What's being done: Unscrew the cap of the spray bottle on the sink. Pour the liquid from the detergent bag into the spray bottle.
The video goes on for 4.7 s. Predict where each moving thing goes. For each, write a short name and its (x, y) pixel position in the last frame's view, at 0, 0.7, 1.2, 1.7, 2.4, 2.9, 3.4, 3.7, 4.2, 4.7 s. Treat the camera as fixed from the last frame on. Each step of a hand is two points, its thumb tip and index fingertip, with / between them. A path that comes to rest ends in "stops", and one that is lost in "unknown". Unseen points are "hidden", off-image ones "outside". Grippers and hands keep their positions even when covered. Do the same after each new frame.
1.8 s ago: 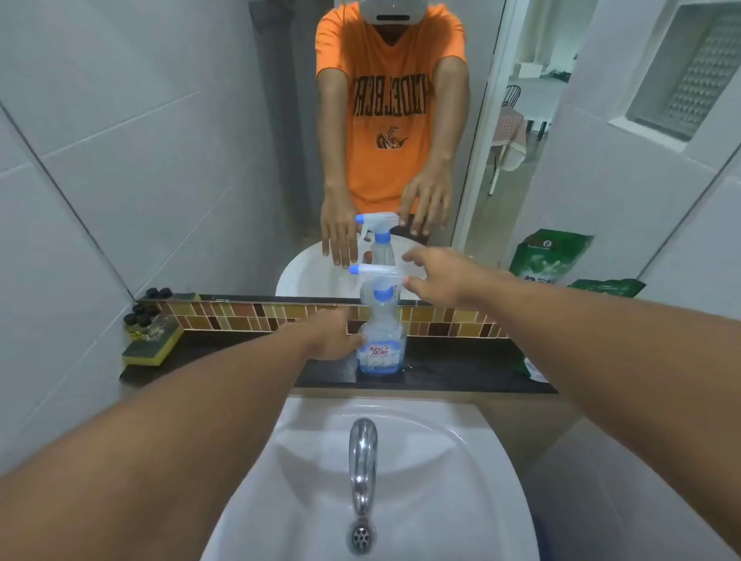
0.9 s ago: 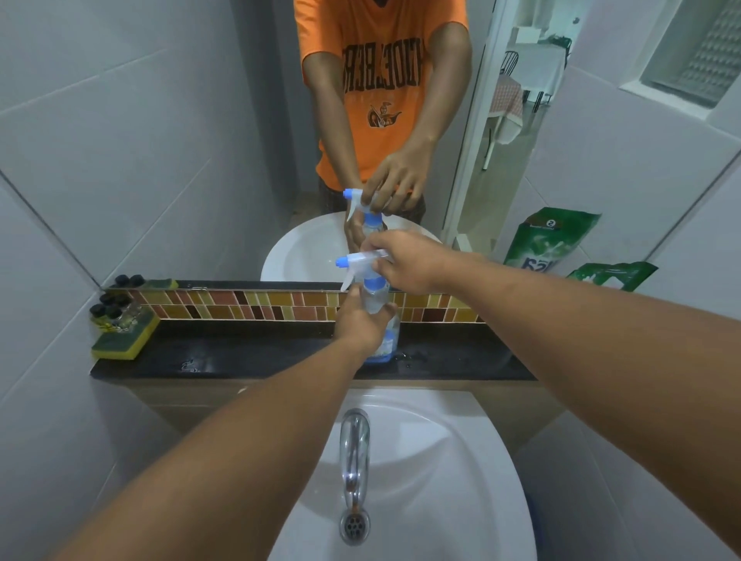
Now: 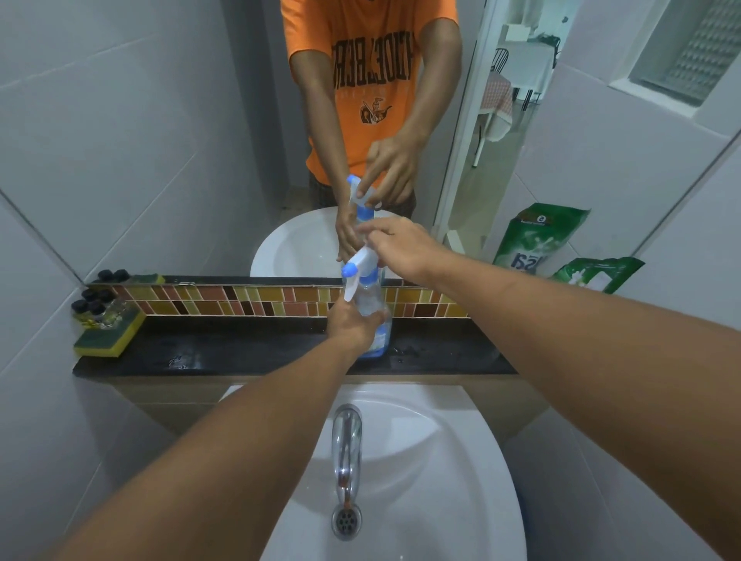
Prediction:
white and blue spray nozzle with straw: (362, 265) (365, 256) (374, 239) (431, 190) (553, 194) (505, 272) (464, 320) (451, 338) (446, 341) (455, 357)
left hand: (388, 306)/(364, 295) (389, 305)/(371, 285) (391, 308)/(368, 287) (391, 310)/(368, 284) (390, 311)/(367, 285) (390, 311)/(367, 286) (389, 311)/(367, 286) (387, 312)/(364, 285) (380, 321)/(367, 294) (365, 340)/(344, 317)
right hand: (368, 233)/(354, 238) (359, 265)/(367, 253) (374, 239)/(380, 243) (433, 182)/(431, 192) (561, 181)/(555, 194) (511, 259)/(508, 272) (472, 309)/(468, 325) (443, 342)/(458, 344) (440, 349)/(456, 344) (455, 362)/(473, 354)

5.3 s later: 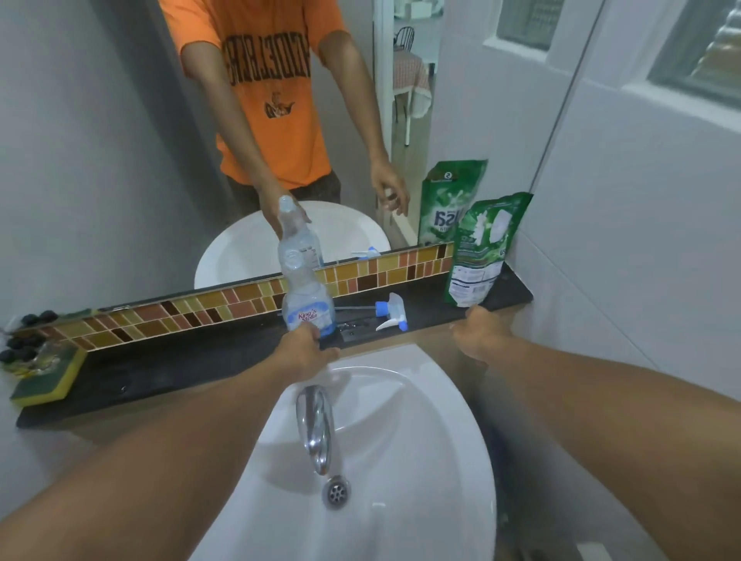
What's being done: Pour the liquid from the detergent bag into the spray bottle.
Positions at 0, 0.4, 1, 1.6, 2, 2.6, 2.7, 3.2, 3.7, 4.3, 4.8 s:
green detergent refill pouch: (483, 249) (483, 249) (483, 249) (481, 246) (478, 245) (434, 232) (428, 230) (380, 224) (352, 222) (340, 219) (332, 212)
left hand: (340, 350)/(322, 339) (396, 329)/(375, 319) (450, 296)/(429, 286) (463, 267)/(451, 260) (454, 262)/(450, 257) (418, 256)/(416, 257) (413, 257)/(409, 259) (383, 257)/(386, 261) (368, 255)/(382, 258) (366, 252)/(378, 250) (361, 242)/(375, 243)
right hand: (456, 326)/(467, 322) (494, 322)/(511, 317) (506, 292)/(520, 288) (488, 272)/(494, 260) (484, 269)/(491, 263) (457, 255)/(464, 247) (450, 252)/(459, 245) (414, 231)/(422, 224) (386, 214)/(392, 196) (365, 192)/(362, 168) (350, 177)/(347, 159)

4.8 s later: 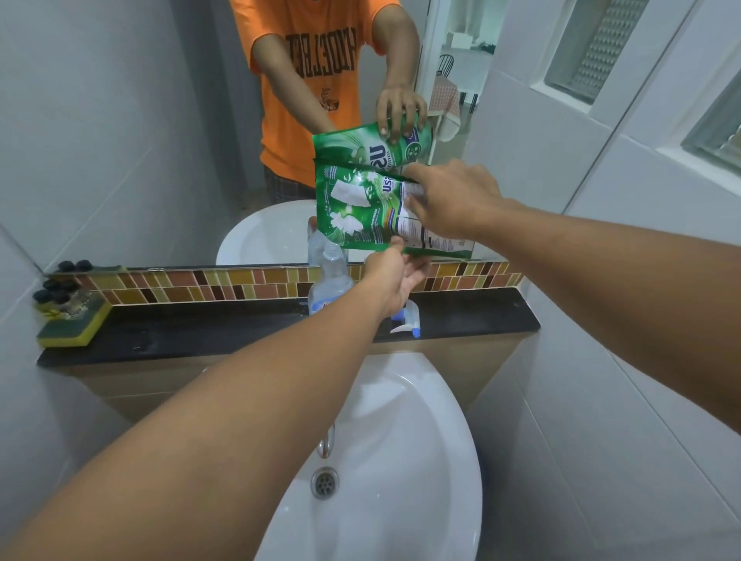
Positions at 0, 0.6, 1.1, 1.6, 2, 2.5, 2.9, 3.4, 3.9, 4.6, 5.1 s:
green detergent refill pouch: (384, 213) (383, 208) (383, 203) (378, 199) (375, 196) (370, 195) (365, 195) (365, 196) (365, 195) (364, 193) (365, 184)
left hand: (400, 245)/(412, 248) (401, 236)/(415, 238) (403, 232)/(416, 234) (400, 229)/(411, 223) (402, 219)/(413, 218) (399, 216)/(411, 214) (392, 214)/(405, 212) (394, 216)/(406, 213) (391, 213)/(405, 211) (390, 215)/(403, 211) (389, 208)/(404, 204)
right hand: (407, 185)/(405, 169) (403, 176)/(399, 162) (400, 170)/(394, 156) (392, 165)/(388, 153) (390, 159)/(380, 151) (388, 155)/(381, 155) (385, 152)/(376, 160) (387, 153)/(371, 158) (385, 147)/(372, 154) (384, 149)/(364, 154) (384, 138)/(371, 141)

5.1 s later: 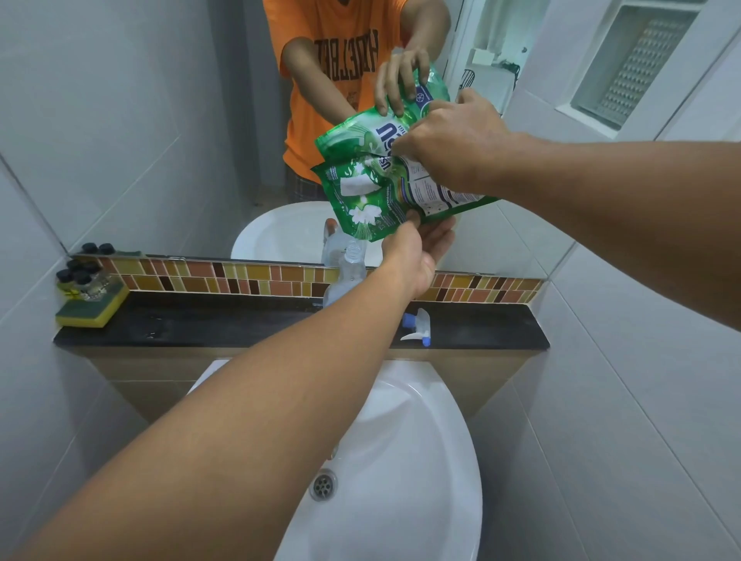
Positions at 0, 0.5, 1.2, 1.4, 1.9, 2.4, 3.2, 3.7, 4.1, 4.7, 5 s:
green detergent refill pouch: (395, 192) (399, 186) (405, 175) (403, 177) (401, 192) (405, 201) (407, 241) (414, 229) (414, 230) (406, 210) (401, 206)
left hand: (416, 217)/(430, 215) (418, 213)/(431, 212) (416, 211)/(428, 205) (415, 212)/(428, 206) (409, 225)/(421, 218) (415, 232)/(423, 231) (396, 263)/(393, 263) (398, 251)/(391, 253) (414, 258)/(413, 263) (417, 237)/(426, 240) (411, 234)/(422, 235)
right hand: (419, 150)/(406, 151) (428, 138)/(413, 145) (429, 135)/(415, 132) (427, 137)/(413, 134) (429, 147)/(412, 156) (439, 164)/(421, 171) (449, 228)/(445, 230) (456, 220)/(451, 225) (469, 214)/(440, 199) (442, 176)/(412, 169) (434, 172)/(409, 168)

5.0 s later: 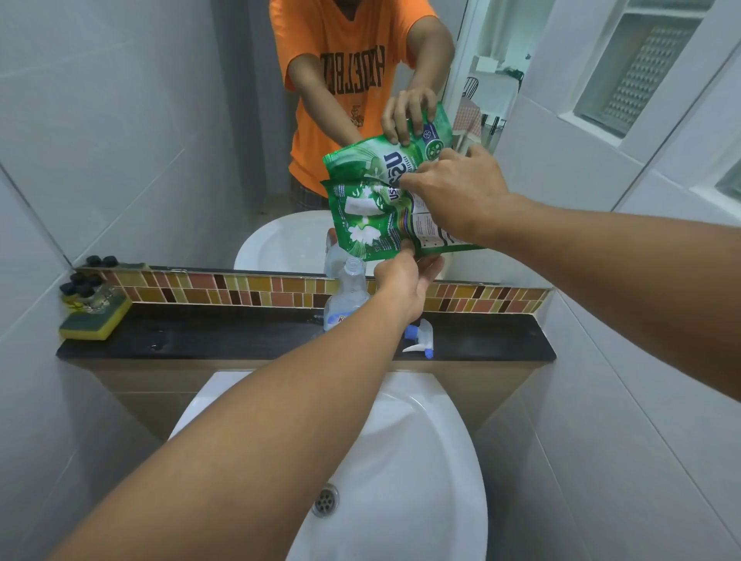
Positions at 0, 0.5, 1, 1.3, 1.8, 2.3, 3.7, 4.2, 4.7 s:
left hand: (411, 246)/(422, 246) (412, 236)/(422, 237) (415, 234)/(424, 233) (416, 233)/(426, 230) (416, 234)/(425, 231) (415, 234)/(423, 231) (415, 231)/(422, 228) (417, 237)/(423, 232) (412, 239)/(422, 237)
right hand: (433, 184)/(407, 181) (419, 174)/(401, 169) (414, 168)/(398, 165) (413, 170)/(399, 165) (408, 175)/(394, 166) (410, 179)/(394, 170) (407, 177)/(391, 164) (410, 179)/(393, 166) (417, 177)/(401, 167)

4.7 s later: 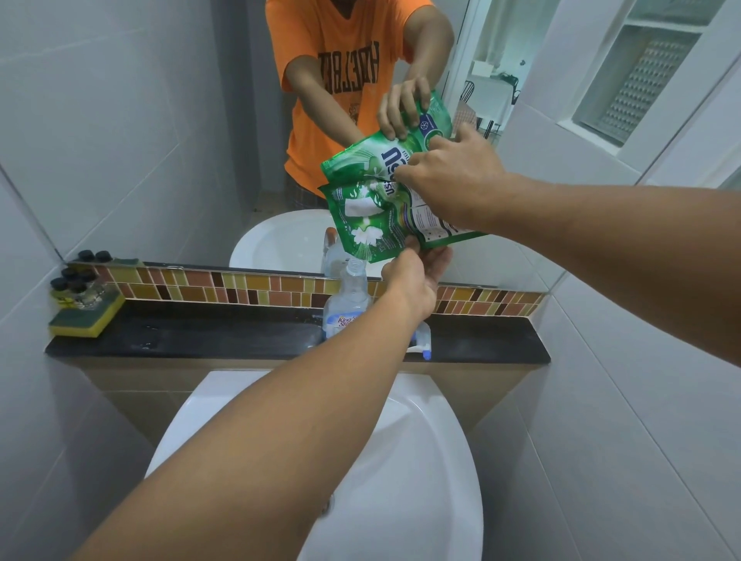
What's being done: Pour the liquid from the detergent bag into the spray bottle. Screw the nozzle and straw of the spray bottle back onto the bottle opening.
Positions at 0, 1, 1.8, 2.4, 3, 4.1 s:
green detergent refill pouch: (397, 215) (395, 206) (460, 258) (518, 289) (524, 297) (522, 299)
left hand: (417, 241)/(426, 240) (417, 233)/(426, 232) (433, 280)/(427, 282) (487, 299)/(484, 288) (491, 307)/(490, 294) (372, 343)/(366, 340)
right hand: (424, 179)/(409, 169) (423, 172)/(412, 165) (496, 264)/(493, 269) (533, 311)/(539, 318) (530, 320)/(535, 322) (453, 342)/(459, 345)

